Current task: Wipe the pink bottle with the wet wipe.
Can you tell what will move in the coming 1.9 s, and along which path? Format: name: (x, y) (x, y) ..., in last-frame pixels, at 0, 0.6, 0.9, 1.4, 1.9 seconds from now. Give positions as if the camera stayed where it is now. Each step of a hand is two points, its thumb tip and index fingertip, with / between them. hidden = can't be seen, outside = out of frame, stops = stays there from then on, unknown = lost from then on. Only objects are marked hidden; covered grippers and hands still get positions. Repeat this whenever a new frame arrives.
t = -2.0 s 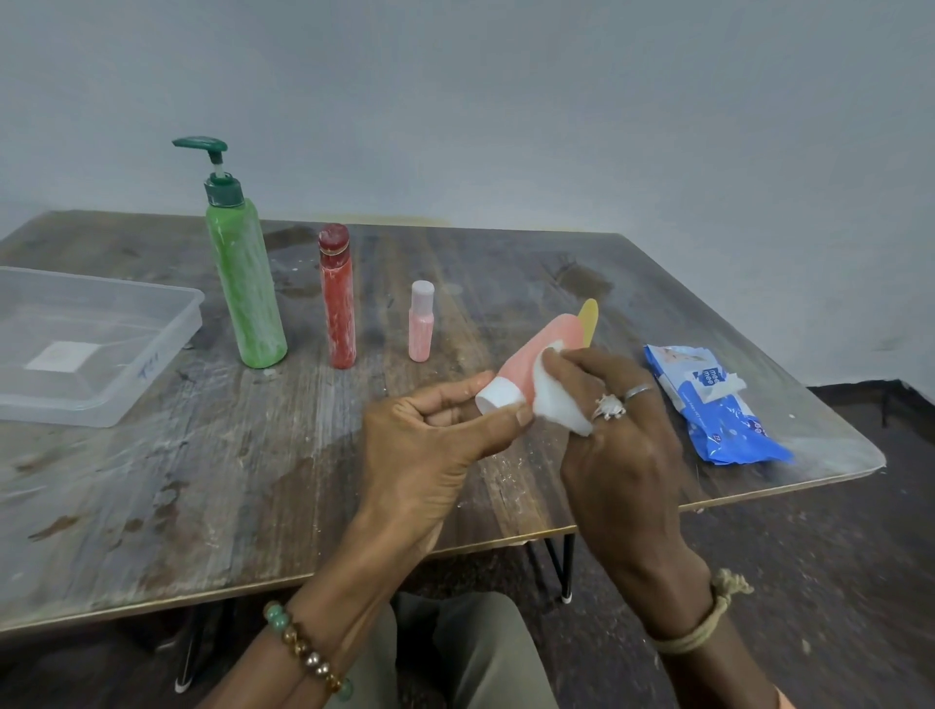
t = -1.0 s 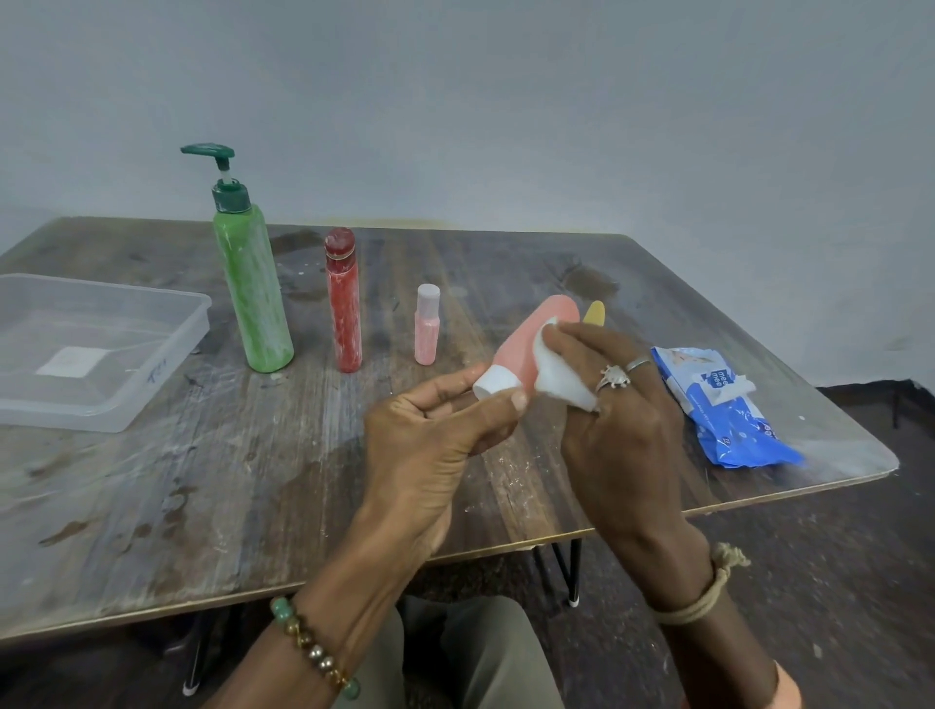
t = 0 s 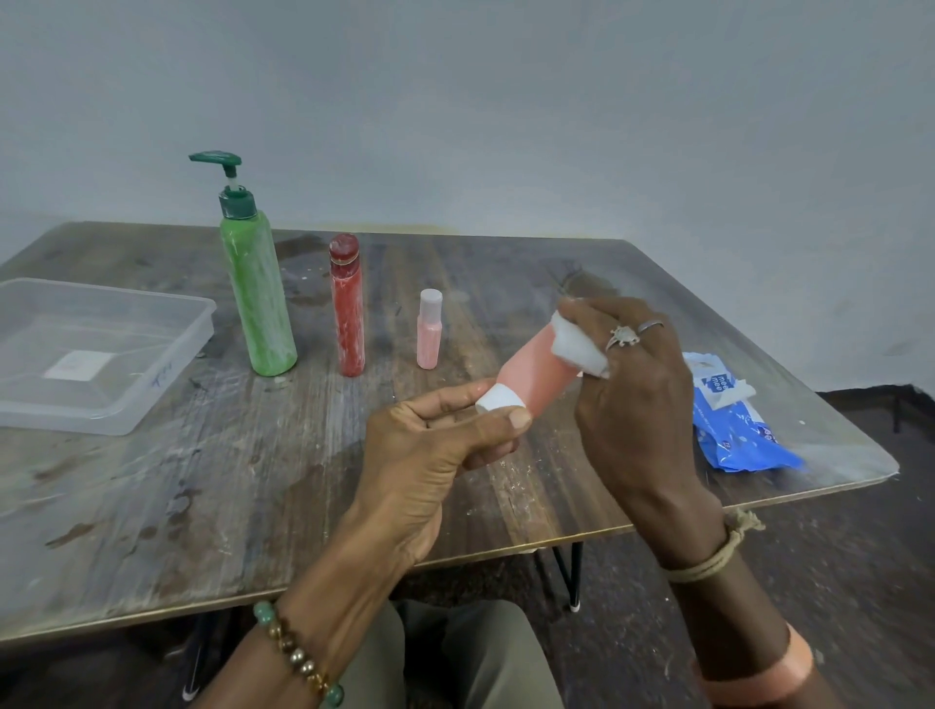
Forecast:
pink squeeze bottle with white cap: (535, 371) (527, 356) (525, 353) (535, 386) hidden
white wet wipe: (577, 346) (539, 404) (563, 387) (590, 356) (511, 449)
left hand: (517, 422)/(497, 387) (498, 405)/(501, 391) (491, 399)/(511, 404) (496, 430)/(505, 423) (516, 460)/(500, 438)
right hand: (599, 357)/(574, 304) (576, 391)/(564, 348) (580, 378)/(576, 339) (618, 350)/(561, 314) (530, 427)/(489, 430)

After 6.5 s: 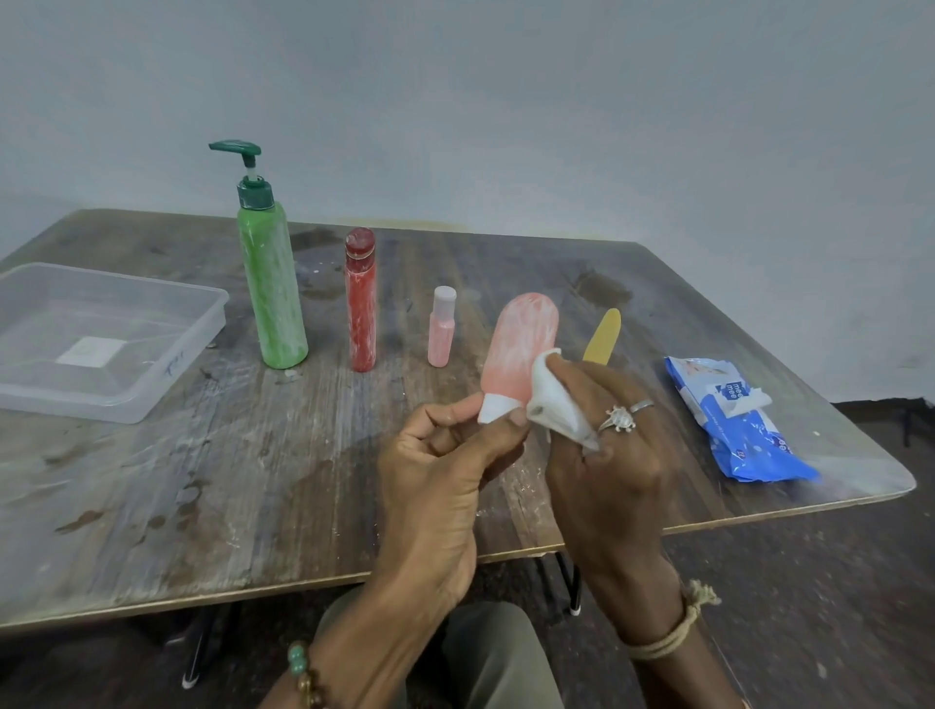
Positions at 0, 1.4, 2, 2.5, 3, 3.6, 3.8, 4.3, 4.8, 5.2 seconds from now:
pink squeeze bottle with white cap: (517, 352) (518, 375) (521, 389) (528, 414) (521, 400) (521, 376) (522, 383) (528, 389) (519, 370) (514, 373)
white wet wipe: (554, 402) (547, 410) (583, 374) (553, 382) (568, 438) (538, 442) (545, 433) (587, 376) (539, 424) (547, 415)
left hand: (522, 424)/(491, 402) (518, 443)/(489, 409) (517, 461)/(487, 413) (519, 477)/(488, 429) (508, 455)/(478, 415) (516, 449)/(481, 400) (516, 452)/(485, 407) (515, 456)/(484, 410) (507, 437)/(477, 396) (503, 438)/(478, 397)
right hand: (566, 392)/(564, 366) (574, 400)/(573, 360) (597, 383)/(577, 337) (576, 378)/(546, 371) (586, 437)/(572, 397) (552, 431)/(547, 388) (574, 423)/(568, 378) (613, 384)/(594, 339) (566, 423)/(556, 379) (567, 404)/(562, 364)

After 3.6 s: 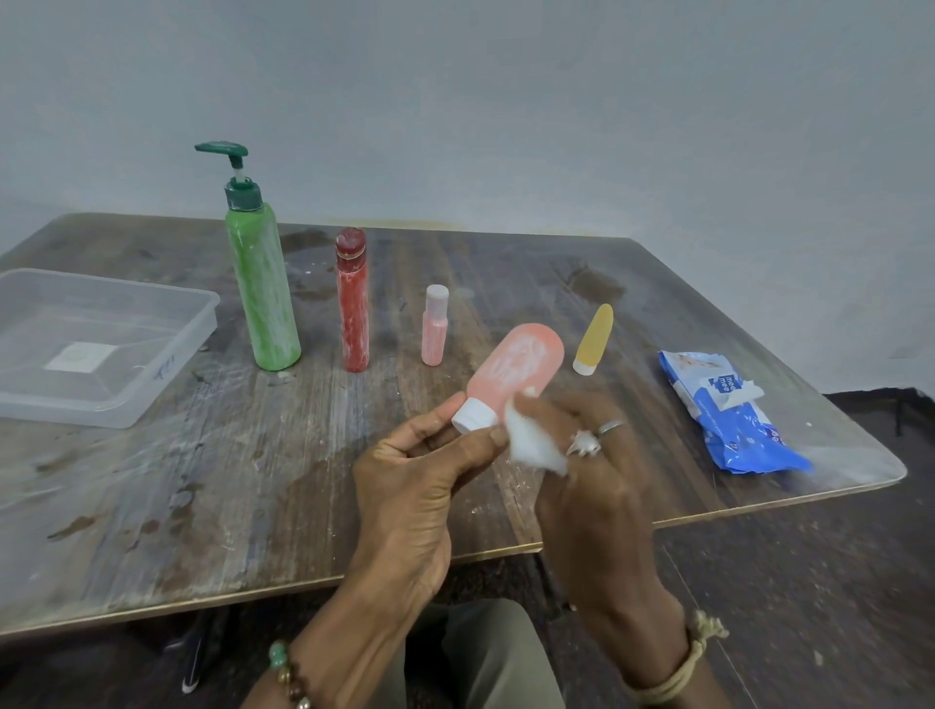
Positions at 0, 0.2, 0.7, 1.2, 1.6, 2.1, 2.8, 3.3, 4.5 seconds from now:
pink squeeze bottle with white cap: (513, 373) (513, 380) (520, 386) (511, 367) (505, 370) (506, 368) (498, 370) stops
white wet wipe: (530, 439) (538, 430) (579, 372) (531, 420) (539, 412) (544, 398) (492, 436) (486, 435) (508, 417)
right hand: (545, 427)/(539, 385) (567, 419)/(560, 374) (605, 379)/(585, 334) (558, 419)/(548, 376) (559, 401)/(554, 361) (569, 388)/(564, 348) (519, 433)/(509, 390) (505, 422)/(504, 381) (535, 408)/(533, 367)

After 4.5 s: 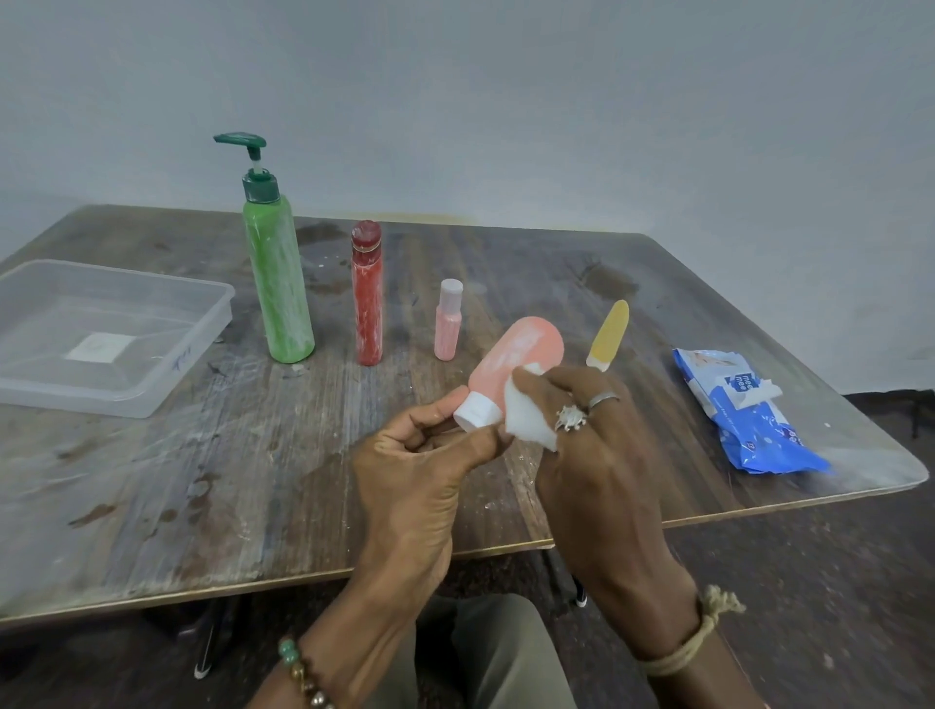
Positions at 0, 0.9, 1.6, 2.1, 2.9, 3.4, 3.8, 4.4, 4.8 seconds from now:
pink squeeze bottle with white cap: (513, 368) (519, 381) (527, 393) (536, 405) (516, 369) (518, 369) (516, 399) (515, 380) (517, 387)
white wet wipe: (526, 412) (574, 366) (551, 364) (573, 386) (540, 420) (537, 399) (522, 391) (533, 412) (513, 418)
left hand: (516, 436)/(475, 392) (518, 445)/(481, 402) (519, 457)/(486, 412) (520, 461)/(488, 412) (515, 443)/(476, 392) (521, 441)/(482, 394) (514, 448)/(480, 400) (511, 444)/(475, 399) (515, 453)/(480, 406)
right hand: (553, 404)/(552, 362) (588, 381)/(575, 326) (567, 371)/(539, 339) (600, 404)/(569, 352) (571, 406)/(563, 363) (576, 398)/(561, 348) (549, 389)/(525, 369) (564, 406)/(547, 368) (534, 405)/(521, 375)

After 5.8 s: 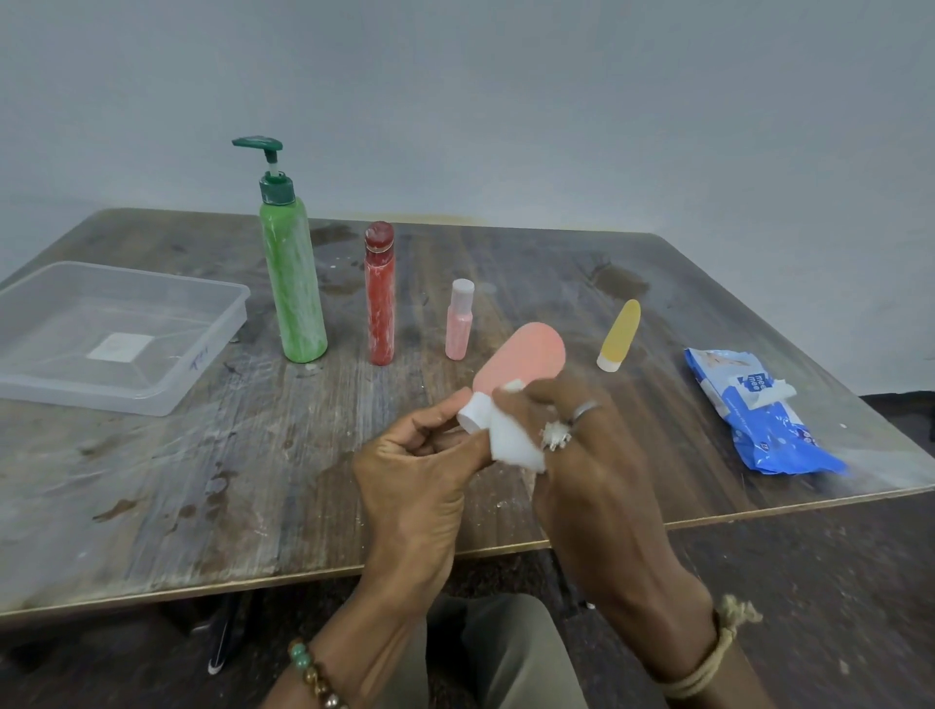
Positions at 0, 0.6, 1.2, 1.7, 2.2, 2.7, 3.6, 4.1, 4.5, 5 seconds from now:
pink squeeze bottle with white cap: (516, 370) (519, 378) (523, 387) (518, 360) (525, 366) (509, 349) (517, 378) (512, 370) (468, 345) (487, 348)
white wet wipe: (511, 436) (503, 412) (534, 361) (530, 390) (565, 328) (534, 405) (517, 328) (563, 350) (486, 421) (586, 301)
left hand: (514, 438)/(477, 393) (522, 441)/(497, 395) (512, 429)/(468, 390) (496, 412)/(489, 398) (504, 420)/(529, 425) (488, 401)/(502, 396) (517, 444)/(482, 404) (502, 440)/(473, 409) (472, 398)/(479, 392) (457, 397)/(496, 400)
right hand: (526, 419)/(528, 370) (529, 391)/(509, 380) (571, 396)/(545, 331) (536, 413)/(545, 366) (571, 345)/(570, 290) (550, 418)/(548, 364) (543, 341)/(538, 321) (588, 374)/(572, 383) (541, 431)/(520, 395) (609, 311)/(580, 260)

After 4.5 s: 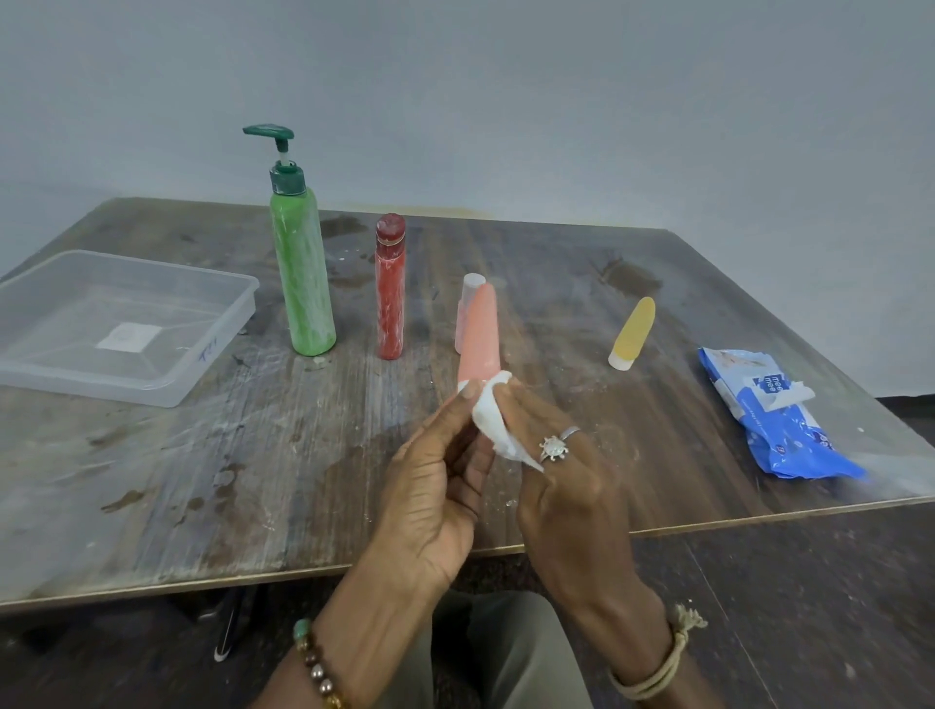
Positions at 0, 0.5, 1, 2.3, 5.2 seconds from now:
pink squeeze bottle with white cap: (481, 342) (500, 345) (477, 312) (500, 325) hidden
white wet wipe: (498, 421) (604, 299) (521, 364) (520, 421) hidden
left hand: (485, 397)/(491, 391) (469, 396)/(509, 399) (450, 376)/(505, 375) (475, 381)/(472, 380) unknown
right hand: (555, 432)/(533, 394) (628, 309)/(599, 256) (547, 380)/(535, 344) (528, 425)/(503, 391) unknown

